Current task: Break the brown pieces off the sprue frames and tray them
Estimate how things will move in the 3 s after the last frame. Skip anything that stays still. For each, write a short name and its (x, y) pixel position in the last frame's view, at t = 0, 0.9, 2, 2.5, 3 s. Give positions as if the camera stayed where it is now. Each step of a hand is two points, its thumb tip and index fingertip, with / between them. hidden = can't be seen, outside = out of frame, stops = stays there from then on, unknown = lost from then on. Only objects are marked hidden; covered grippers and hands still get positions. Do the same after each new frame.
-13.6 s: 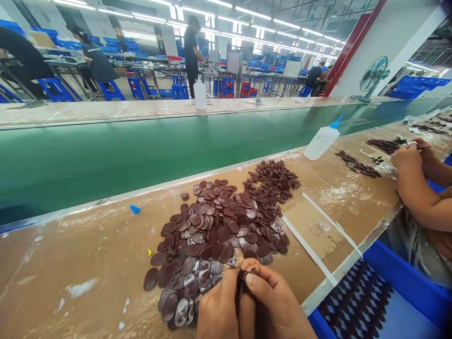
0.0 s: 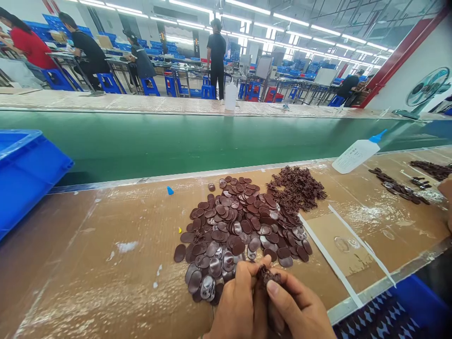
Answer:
left hand: (265, 277)/(264, 265) (263, 294)/(265, 267) (267, 300)/(271, 274) stops

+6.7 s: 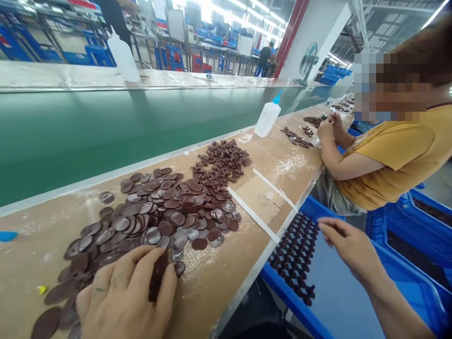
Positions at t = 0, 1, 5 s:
brown spiky plastic piece: hidden (237, 208) (293, 193)
left hand: (163, 266)/(159, 252) (167, 287)/(179, 267) unknown
right hand: (322, 228)/(320, 228) (233, 204)/(234, 207) (296, 187)/(296, 191)

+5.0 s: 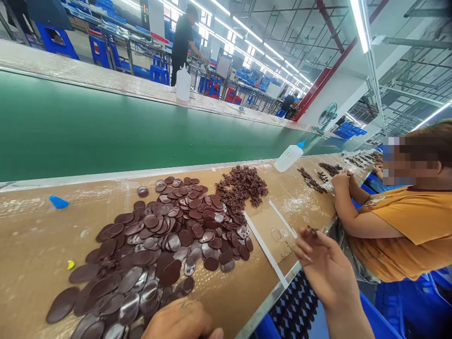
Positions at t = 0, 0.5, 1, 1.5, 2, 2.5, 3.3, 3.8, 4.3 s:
brown spiky plastic piece: (311, 235) (317, 270) (287, 271) (245, 305) (244, 305) (210, 303) (192, 299) (197, 297) (197, 300)
brown oval plastic disc: hidden hidden hidden (197, 294) (199, 279) (194, 285) (187, 286) hidden hidden
right hand: (315, 230)/(313, 234) (316, 267)/(318, 278) (293, 270)/(284, 280) (252, 310)/(241, 315) (246, 316)/(238, 311) (211, 316)/(208, 308) (190, 310)/(186, 310) (196, 308)/(188, 300) (203, 304)/(196, 294)

